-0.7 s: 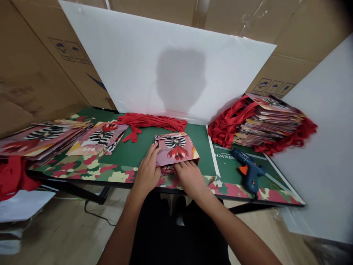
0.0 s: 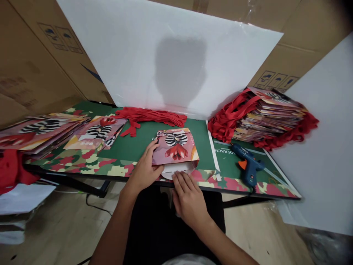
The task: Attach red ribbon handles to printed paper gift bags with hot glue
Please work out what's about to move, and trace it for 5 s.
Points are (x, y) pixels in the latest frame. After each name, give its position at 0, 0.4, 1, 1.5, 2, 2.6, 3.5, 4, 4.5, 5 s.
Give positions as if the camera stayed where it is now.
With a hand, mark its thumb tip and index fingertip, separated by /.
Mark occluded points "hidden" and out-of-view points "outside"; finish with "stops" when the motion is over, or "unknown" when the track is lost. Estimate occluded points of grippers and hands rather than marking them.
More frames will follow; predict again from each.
pink printed paper gift bag: (175, 151) (176, 150) (178, 151) (178, 152) (177, 152) (166, 150) (167, 152) (183, 161) (178, 164) (170, 166)
red ribbon handle: hidden hidden hidden hidden hidden hidden (197, 136) (211, 203) (193, 188) (195, 195)
left hand: (160, 163)/(160, 145) (159, 165)/(161, 145) (162, 166)/(163, 144) (162, 162)/(164, 145) (165, 185)/(177, 175) (163, 182)/(168, 173) (160, 179)/(169, 175) (173, 164)/(173, 162) (187, 187)/(172, 169) (190, 192)/(174, 171)
right hand: (175, 189)/(172, 175) (177, 195)/(172, 177) (164, 193)/(164, 174) (164, 195)/(161, 177) (191, 185)/(183, 179) (180, 121)/(182, 120) (213, 121)/(215, 117) (209, 174)/(205, 180) (191, 183)/(187, 189) (192, 182)/(189, 189)

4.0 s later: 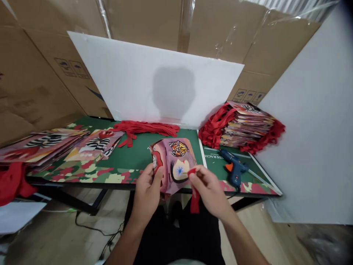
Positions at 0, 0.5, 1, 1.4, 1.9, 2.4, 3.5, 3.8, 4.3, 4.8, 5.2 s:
pink printed paper gift bag: (173, 163) (167, 165) (160, 167) (161, 167) (161, 167) (162, 166) (165, 162) (164, 163) (169, 163) (163, 161) (169, 164)
red ribbon handle: (195, 195) (181, 185) (182, 190) (182, 194) (183, 196) (185, 201) (180, 205) (176, 202) (190, 191) (220, 192) (206, 197)
left hand: (164, 166)/(165, 166) (176, 185)/(164, 171) (177, 188)/(165, 172) (179, 189)/(166, 174) (179, 190)/(166, 173) (179, 191)/(169, 173) unknown
right hand: (192, 172)/(191, 178) (179, 181)/(176, 187) (180, 180)/(177, 186) (180, 182)/(180, 189) (180, 185)/(178, 191) (182, 184)/(181, 195) (178, 181)/(176, 188) (175, 184)/(175, 180) (190, 185)/(194, 192) unknown

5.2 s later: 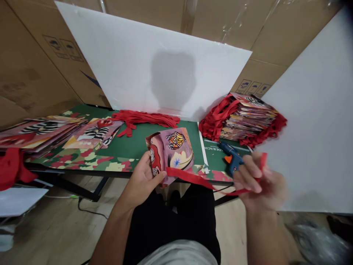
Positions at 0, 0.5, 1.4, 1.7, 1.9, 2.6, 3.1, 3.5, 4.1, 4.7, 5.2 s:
pink printed paper gift bag: (170, 153) (160, 157) (152, 152) (151, 150) (159, 143) (172, 137) stops
red ribbon handle: (207, 184) (175, 175) (175, 168) (173, 172) (174, 171) (174, 170) (173, 167) (174, 170) (173, 174) stops
left hand: (170, 170)/(161, 153) (165, 163)/(155, 155) (163, 167)/(153, 161) (165, 166)/(158, 157) (166, 161)/(167, 148) (172, 148)/(186, 146) (172, 152)/(180, 148) (160, 164)/(166, 158) (165, 165)/(168, 161) (170, 158)/(168, 152) (162, 158)/(167, 151)
right hand: (255, 162)/(250, 168) (170, 152)/(166, 152) (167, 157)/(160, 159) (165, 152)/(164, 151) (169, 148)/(176, 150) (184, 150)/(186, 149) (186, 153)/(183, 150) (184, 152)/(179, 146) (182, 155)/(178, 149) stops

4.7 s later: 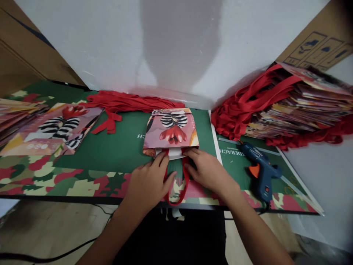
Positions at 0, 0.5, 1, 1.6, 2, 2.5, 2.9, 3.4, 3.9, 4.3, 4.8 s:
blue hot glue gun: (263, 169) (263, 169) (263, 169) (263, 169) (263, 169) (263, 167) (289, 190) (226, 180) (205, 172) (197, 172) (196, 172)
left hand: (171, 169)/(169, 158) (160, 169)/(167, 155) (162, 168)/(167, 157) (162, 169)/(168, 157) (163, 168)/(168, 157) (162, 169)/(169, 157) (159, 171)/(168, 163) (166, 171)/(168, 161) (165, 172)/(169, 163) (165, 172)/(168, 163) (162, 173)/(167, 168)
right hand: (188, 164)/(182, 155) (186, 163)/(182, 154) (186, 161)/(182, 153) (186, 161)/(181, 152) (256, 179)/(259, 183) (253, 171)/(257, 180) (280, 211)/(273, 191) (218, 200)/(211, 187) (196, 186)/(192, 174) (190, 183)/(187, 176) (188, 187)/(187, 180)

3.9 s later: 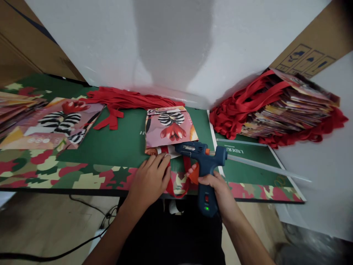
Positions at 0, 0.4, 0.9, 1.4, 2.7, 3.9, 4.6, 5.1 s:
blue hot glue gun: (206, 165) (198, 165) (197, 166) (195, 166) (201, 162) (205, 164) (203, 164) (202, 164)
right hand: (198, 177)/(193, 168) (192, 175)/(188, 169) (191, 179)/(189, 173) (189, 180)/(189, 175) (194, 178)/(194, 177) (205, 182)/(213, 185) (202, 182)/(208, 185) (203, 184)/(206, 184)

